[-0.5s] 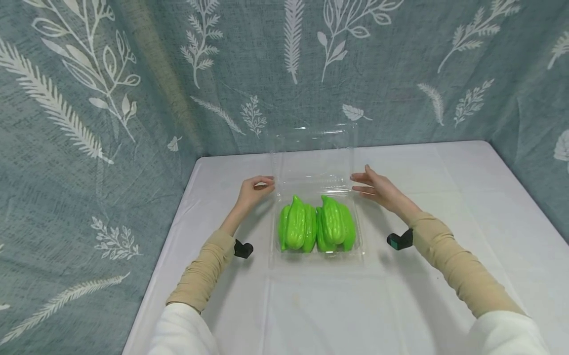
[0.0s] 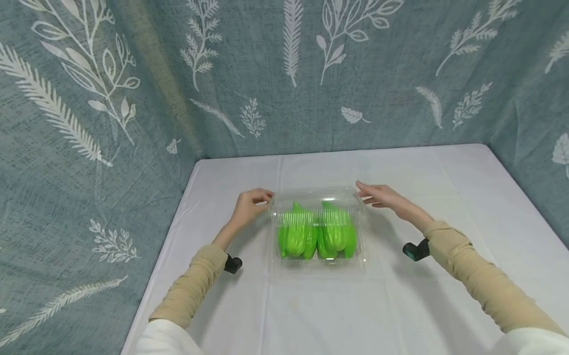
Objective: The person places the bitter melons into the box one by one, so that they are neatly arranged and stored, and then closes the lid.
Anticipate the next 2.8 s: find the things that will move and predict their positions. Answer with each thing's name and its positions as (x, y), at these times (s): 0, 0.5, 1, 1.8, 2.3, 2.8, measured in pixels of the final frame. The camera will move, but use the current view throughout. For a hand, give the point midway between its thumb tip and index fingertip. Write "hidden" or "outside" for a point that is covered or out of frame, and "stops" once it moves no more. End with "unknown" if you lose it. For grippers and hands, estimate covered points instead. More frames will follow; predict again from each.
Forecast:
clear plastic clamshell box: (318, 229) (318, 229) (321, 217) (320, 216) (323, 213) (330, 206)
left hand: (262, 202) (267, 196) (275, 188) (264, 206) (270, 237) (278, 230)
right hand: (345, 189) (341, 205) (348, 190) (353, 244) (355, 241) (360, 235)

